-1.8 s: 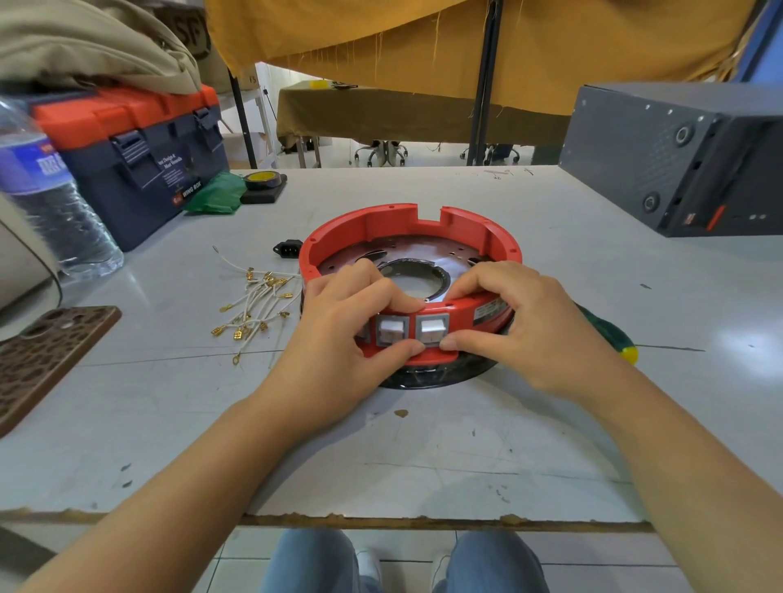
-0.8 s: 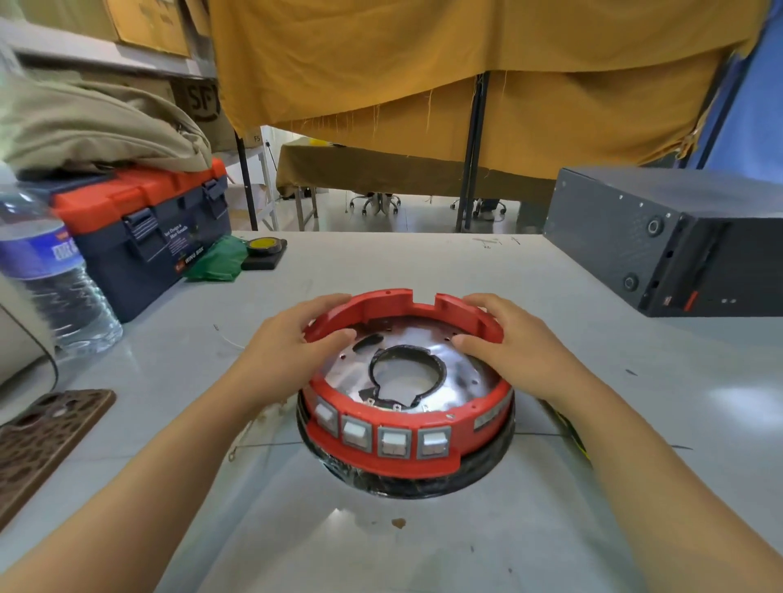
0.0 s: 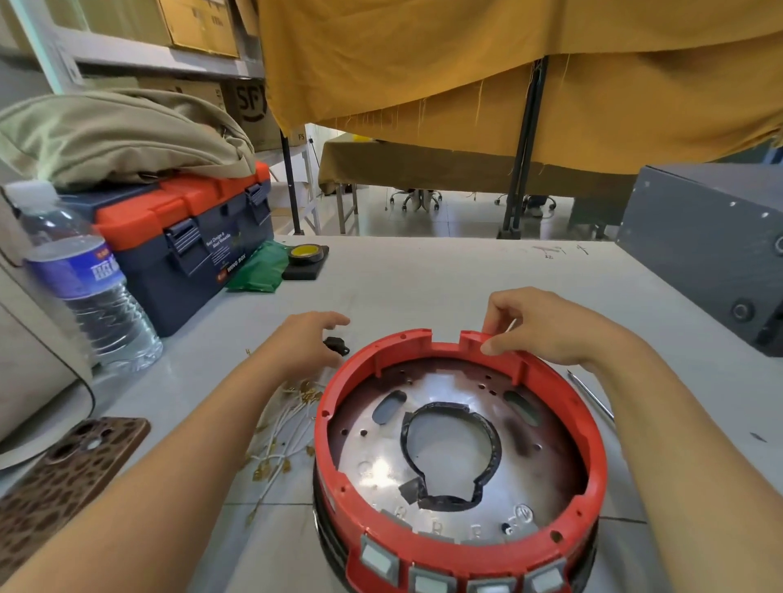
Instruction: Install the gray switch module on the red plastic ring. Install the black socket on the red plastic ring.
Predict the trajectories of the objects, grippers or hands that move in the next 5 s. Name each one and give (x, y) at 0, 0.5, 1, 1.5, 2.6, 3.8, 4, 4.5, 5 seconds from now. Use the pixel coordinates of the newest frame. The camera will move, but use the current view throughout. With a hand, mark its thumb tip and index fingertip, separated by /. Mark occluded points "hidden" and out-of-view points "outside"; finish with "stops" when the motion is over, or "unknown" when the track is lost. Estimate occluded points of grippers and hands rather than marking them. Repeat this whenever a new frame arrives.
black power socket: (336, 346) (376, 301) (453, 289) (457, 288) (458, 318) (446, 315) (447, 324) stops
left hand: (340, 357)/(348, 318) (381, 306)/(378, 293) (445, 296)/(462, 290) (439, 282)/(453, 280) (455, 317)/(459, 305) (423, 317)/(441, 301) (421, 323)/(431, 316) (420, 322)/(433, 321) (417, 324)/(431, 324)
right hand: (479, 349)/(490, 340) (479, 349)/(485, 337) (461, 297)/(450, 273) (461, 280)/(465, 290) (459, 294)/(453, 302) (458, 325)/(441, 301) (456, 335)/(442, 312) (458, 343)/(446, 323) (460, 336)/(447, 318)

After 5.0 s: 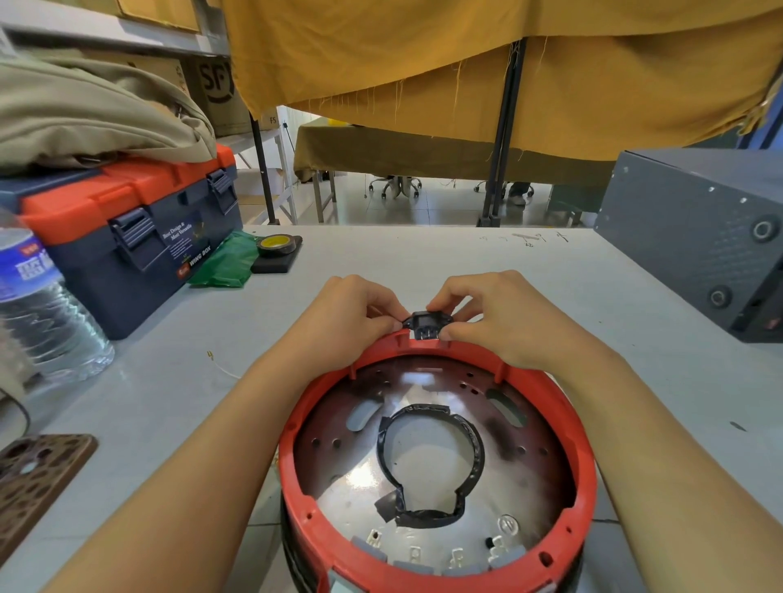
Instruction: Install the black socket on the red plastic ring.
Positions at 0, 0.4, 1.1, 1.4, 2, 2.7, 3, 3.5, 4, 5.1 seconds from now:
black power socket: (426, 324) (426, 324) (427, 324) (426, 324) (425, 324) (423, 331) (424, 334) stops
left hand: (394, 321)/(408, 320) (407, 318)/(408, 323) (406, 318)/(404, 322) (404, 317)/(403, 323) (381, 319)/(423, 303) (395, 340)/(415, 325) (395, 340)/(417, 326) (398, 342)/(425, 318) (402, 344)/(421, 324) (403, 364)/(428, 317)
right hand: (439, 333)/(426, 315) (437, 335)/(425, 316) (466, 337)/(420, 304) (468, 341)/(424, 306) (461, 349)/(410, 304) (417, 346)/(420, 324) (439, 348)/(415, 316) (443, 347)/(416, 319) (438, 352)/(417, 321) (448, 354)/(419, 317)

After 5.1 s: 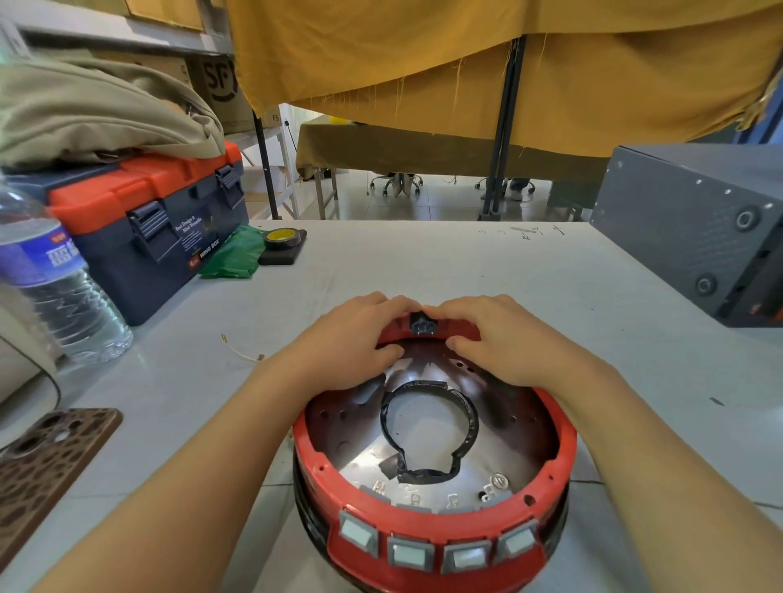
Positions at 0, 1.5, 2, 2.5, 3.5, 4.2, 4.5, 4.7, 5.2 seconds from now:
round cooker base with red plastic ring: (432, 440) (443, 454) (455, 456) (457, 438) stops
white wire with brass terminals: hidden hidden hidden hidden hidden (239, 378) (236, 349) (244, 349) (244, 369)
left hand: (404, 344)/(427, 301) (278, 357)/(290, 349) (255, 371)/(272, 365) (249, 366)/(253, 362) (252, 379)/(242, 364) (243, 373)/(239, 366) (236, 350)/(251, 341) (255, 352)/(262, 348) (266, 362)/(269, 360)
right hand: (446, 334)/(419, 301) (468, 339)/(433, 308) (462, 337)/(426, 312) (450, 329)/(416, 303) stops

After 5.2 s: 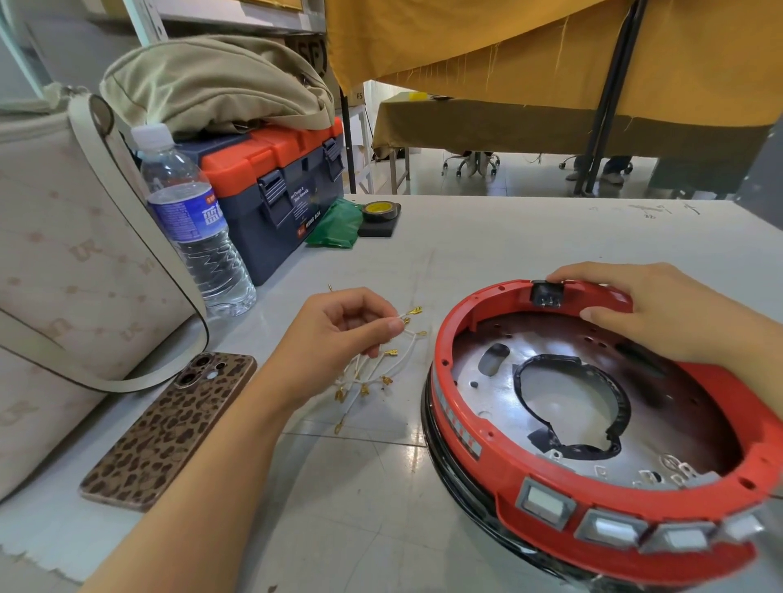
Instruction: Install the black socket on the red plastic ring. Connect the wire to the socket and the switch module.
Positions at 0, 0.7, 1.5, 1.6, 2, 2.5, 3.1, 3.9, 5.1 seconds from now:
round cooker base with red plastic ring: (589, 423) (589, 424) (566, 437) (560, 443) (538, 449) (515, 437) stops
black power socket: (547, 293) (547, 293) (547, 302) (553, 309) (572, 320) (587, 334) (590, 341) stops
white wire with brass terminals: (382, 328) (379, 334) (395, 331) (407, 325) (519, 321) (587, 339) (550, 353) (548, 368) (548, 385)
left hand: (403, 323)/(405, 322) (403, 325)/(407, 325) (414, 312)/(418, 319) (427, 304)/(430, 311) (526, 306)/(525, 314) (586, 321)/(587, 334) (588, 330)/(593, 336) (593, 337)/(603, 346) (597, 340)/(601, 352)
right hand: (577, 311)/(543, 276) (578, 309)/(544, 278) (582, 314)/(556, 292) (586, 313)/(565, 301) (615, 314)/(597, 306) (622, 317)/(631, 324) (600, 321)/(579, 311) (604, 320)/(583, 312) (616, 306)/(619, 320)

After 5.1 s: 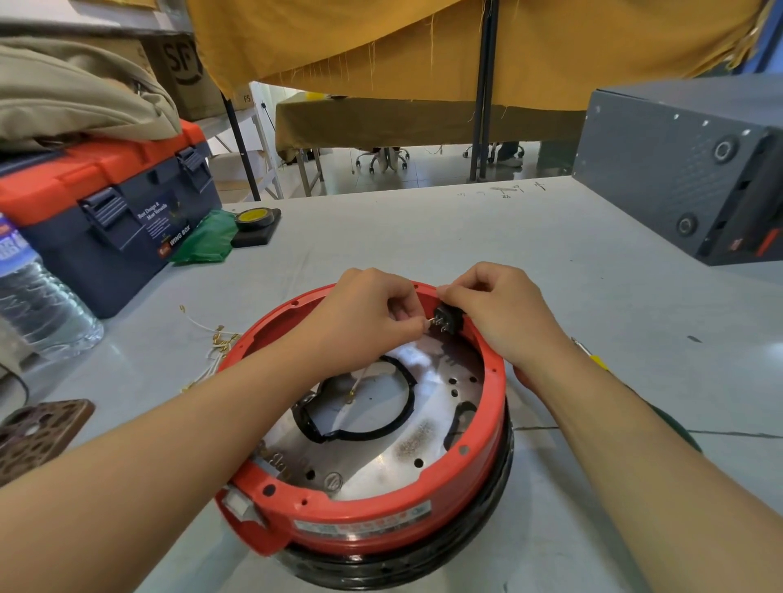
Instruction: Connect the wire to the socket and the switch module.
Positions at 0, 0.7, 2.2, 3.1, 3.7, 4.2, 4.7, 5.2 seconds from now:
round cooker base with red plastic ring: (366, 422) (364, 422) (377, 412) (405, 412) (409, 411) (406, 411) (407, 411) (394, 412)
black power socket: (447, 319) (447, 318) (466, 317) (493, 333) (492, 333) stops
white wire with brass terminals: (365, 370) (372, 377) (397, 360) stops
white wire with brass terminals: hidden hidden hidden hidden (218, 359) (211, 339) (205, 354) (228, 336)
left hand: (422, 319)/(424, 330) (417, 319)/(424, 327) (286, 319)/(292, 292) (216, 353)/(220, 348) (214, 358)/(224, 355) (213, 331)/(227, 323) (224, 329)/(232, 339) (251, 308)/(258, 312)
right hand: (437, 285)/(442, 297) (438, 284)/(449, 301) (461, 296)/(435, 284) (455, 308)/(429, 287) (453, 307)/(430, 288) (454, 308)/(429, 288) (454, 307)/(428, 288) (450, 302)/(433, 285)

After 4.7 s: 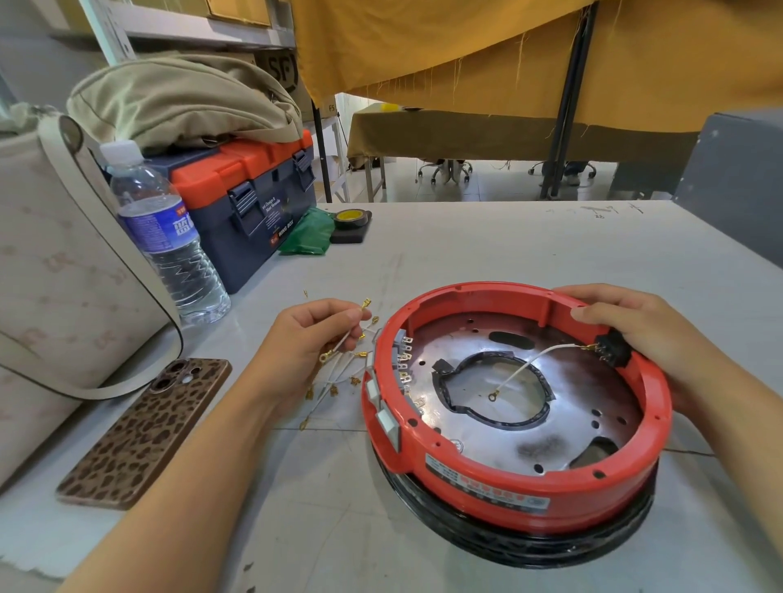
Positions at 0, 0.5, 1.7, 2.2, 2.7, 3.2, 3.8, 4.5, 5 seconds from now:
round cooker base with red plastic ring: (514, 413) (501, 412) (485, 401) (483, 400) (482, 399) (483, 400) (483, 400) (489, 400) (499, 401)
black power socket: (613, 350) (605, 349) (590, 339) (588, 338) (588, 338) (589, 338) (590, 338) (595, 341) (604, 343)
white wire with brass terminals: (346, 333) (373, 319) (579, 337) (579, 336) (583, 337) (583, 336) (573, 342) (561, 349) (561, 349)
left hand: (359, 313)/(371, 322) (391, 297)/(400, 301) (565, 336)/(573, 341) (563, 332)/(570, 340) (569, 332)/(571, 339) (570, 332)/(573, 342) (574, 333)/(577, 342) (534, 312)/(540, 317) (340, 312)/(357, 310)

